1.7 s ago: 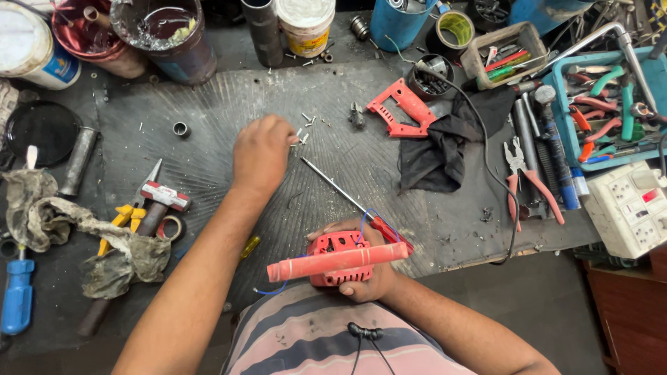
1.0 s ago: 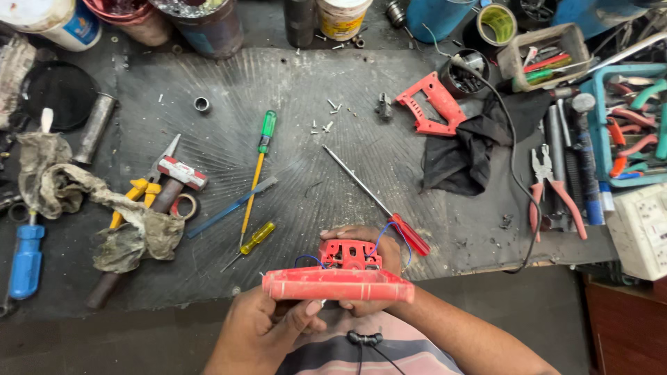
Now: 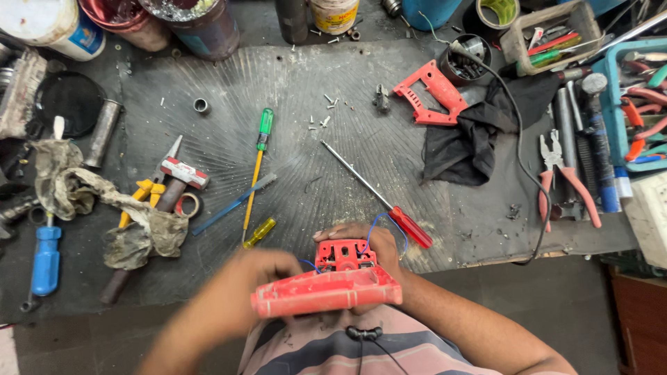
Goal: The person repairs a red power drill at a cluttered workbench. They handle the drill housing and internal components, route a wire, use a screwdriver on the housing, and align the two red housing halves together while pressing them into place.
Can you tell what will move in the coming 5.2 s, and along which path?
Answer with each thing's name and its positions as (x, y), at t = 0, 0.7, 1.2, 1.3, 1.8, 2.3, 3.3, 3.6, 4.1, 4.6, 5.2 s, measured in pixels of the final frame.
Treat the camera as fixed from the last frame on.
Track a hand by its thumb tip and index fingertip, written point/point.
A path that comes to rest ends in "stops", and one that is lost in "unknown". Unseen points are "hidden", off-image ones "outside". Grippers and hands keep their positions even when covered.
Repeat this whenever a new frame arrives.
red power drill: (339, 276) (325, 279) (318, 247) (317, 242) (316, 250) (320, 257) (344, 244) (334, 254) (346, 276) (347, 279) (358, 265)
small silver screw: hidden hidden (303, 267) (301, 261) hidden hidden (329, 263) (317, 273) hidden hidden hidden
small silver screw: hidden hidden hidden hidden (347, 271) (351, 278) (368, 269) (360, 282) hidden hidden hidden
left hand: (295, 303)/(298, 296) (314, 105)/(318, 101) (138, 216)/(114, 171) (185, 315)/(197, 280) (329, 288)/(340, 275) (349, 298)/(352, 278) outside (324, 304)/(287, 243) (348, 323)/(333, 259) (359, 313)/(352, 257) (372, 292)/(374, 248)
right hand: (343, 308)/(337, 236) (331, 308)/(324, 236) (316, 279)/(317, 220) (316, 273)/(320, 215) (310, 272)/(321, 226) (318, 274)/(325, 229) (338, 281)/(341, 215) (325, 296)/(332, 229) (340, 282)/(348, 254) (334, 334)/(322, 330) (427, 291)/(439, 260)

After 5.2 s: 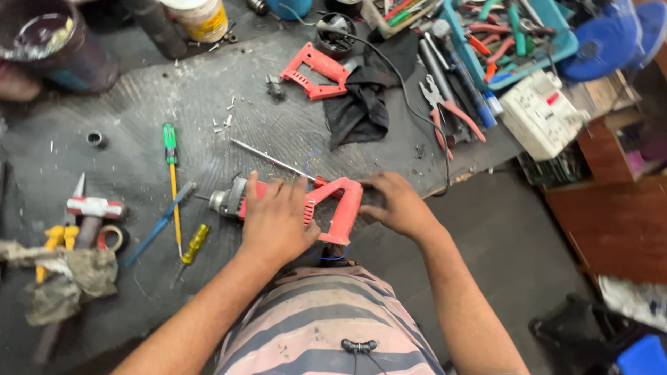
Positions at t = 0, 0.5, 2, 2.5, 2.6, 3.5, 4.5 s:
red power drill: (292, 205) (315, 198) (311, 199) (310, 198) stops
long red-handled screwdriver: (292, 170) (309, 169) (385, 213) (383, 212) stops
left hand: (313, 225)/(301, 184) (331, 214)/(317, 184) (334, 213)/(336, 196) (333, 212)/(333, 196) (333, 212)/(333, 195) (332, 210)/(316, 174) (329, 207)/(312, 171)
right hand: (364, 212)/(364, 181) (376, 183)/(377, 167) (421, 229)/(421, 215) (417, 229)/(419, 215) (418, 227)/(427, 212) (416, 218)/(412, 225) (416, 222)/(416, 209)

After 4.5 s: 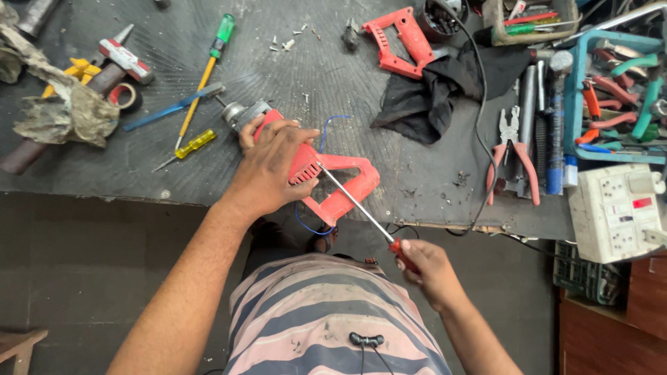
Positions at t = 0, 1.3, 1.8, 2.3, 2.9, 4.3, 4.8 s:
long red-handled screwdriver: (370, 219) (374, 215) (370, 218) (371, 217) (368, 215) (346, 235) (340, 235)
left hand: (313, 182)/(313, 133) (312, 185)/(314, 138) (312, 186)/(312, 140) (310, 181)/(309, 131) (308, 181)/(308, 133) (301, 199)/(305, 150) (292, 194)/(291, 168)
right hand: (397, 249)/(406, 237) (401, 252)/(416, 238) (399, 258)/(411, 242) (398, 253)/(405, 239) (392, 253)/(405, 242) (381, 273)/(378, 267) (368, 269)/(371, 261)

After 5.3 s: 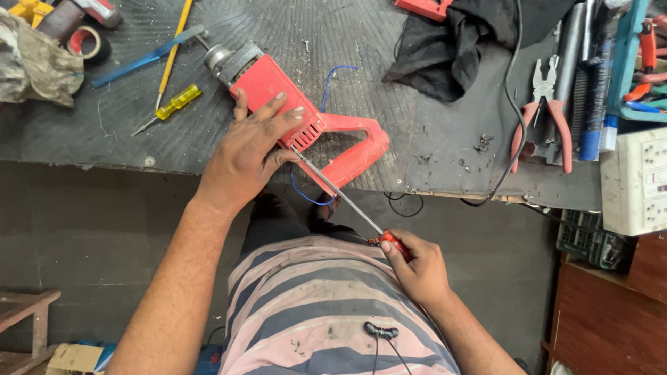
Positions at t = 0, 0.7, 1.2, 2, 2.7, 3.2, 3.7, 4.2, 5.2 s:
red power drill: (292, 112) (286, 110) (286, 110) (282, 108) (280, 105) (277, 106) (273, 104) (272, 104) (267, 104)
long red-handled screwdriver: (354, 208) (341, 209) (325, 217) (338, 208) (336, 197) stops
small silver screw: (295, 150) (284, 146) (270, 147) (275, 144) (277, 137) (275, 138) hidden hidden hidden
left hand: (299, 160)/(297, 115) (323, 212)/(335, 215) (328, 221)/(333, 224) (259, 165)/(279, 82) (261, 161)/(271, 86) stops
right hand: (385, 245)/(387, 234) (369, 258)/(373, 249) (334, 274)/(351, 263) (361, 254)/(377, 241) (361, 245)/(372, 237) (358, 246)/(371, 237) (359, 243)/(368, 233) (353, 245)/(364, 232) (357, 242)/(369, 230)

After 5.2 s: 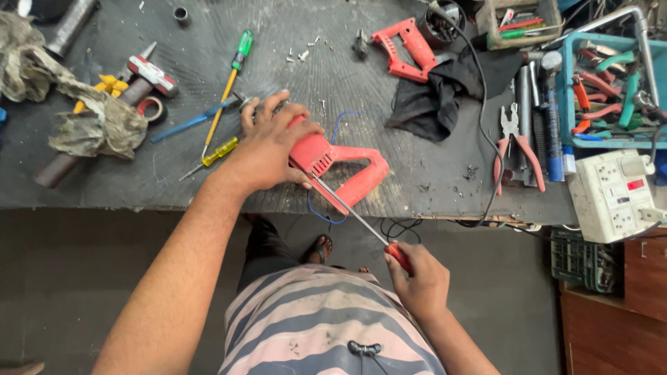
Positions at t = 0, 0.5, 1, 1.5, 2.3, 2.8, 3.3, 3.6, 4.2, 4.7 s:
red power drill: (310, 149) (313, 150) (318, 151) (303, 147) (267, 141) (293, 137) (308, 123) (308, 124) (313, 126) (311, 115)
long red-handled screwdriver: (363, 223) (357, 223) (373, 222) (175, 162) (153, 112) (174, 112) stops
left hand: (305, 191)/(318, 133) (309, 191)/(322, 134) (331, 228)/(322, 198) (192, 194)/(176, 173) (133, 139)/(129, 118) (192, 136)/(189, 115) (281, 163)/(292, 102) (283, 166)/(294, 106) (301, 162)/(302, 96) (305, 152)/(297, 80)
right hand: (388, 258)/(396, 248) (388, 252)/(375, 263) (385, 276)/(383, 252) (331, 216)/(330, 181) (366, 142)/(336, 161) (366, 143)/(348, 157) (355, 141)/(346, 141) (357, 146)/(345, 141) (362, 144)/(351, 141) (361, 131)/(349, 133)

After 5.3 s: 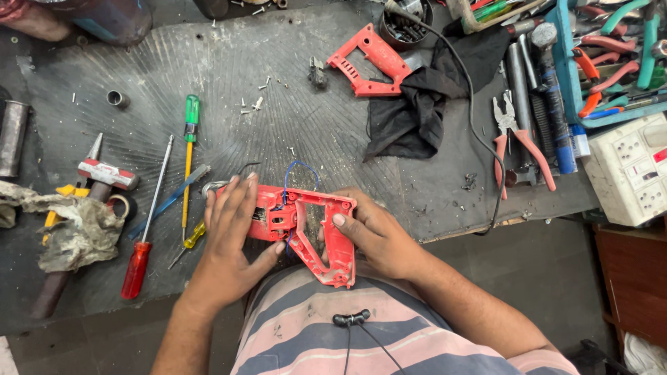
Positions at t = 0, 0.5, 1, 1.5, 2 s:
red power drill: (281, 219) (299, 211) (303, 214) (304, 210) (302, 204)
left hand: (281, 248)/(254, 181) (297, 235)/(291, 186) (301, 231)/(314, 207) (307, 227)/(321, 197) (312, 216)/(325, 184)
right hand: (340, 216)/(325, 207) (359, 206)/(372, 205) (356, 219)/(340, 198) (367, 188)/(372, 179) (384, 205)/(384, 197)

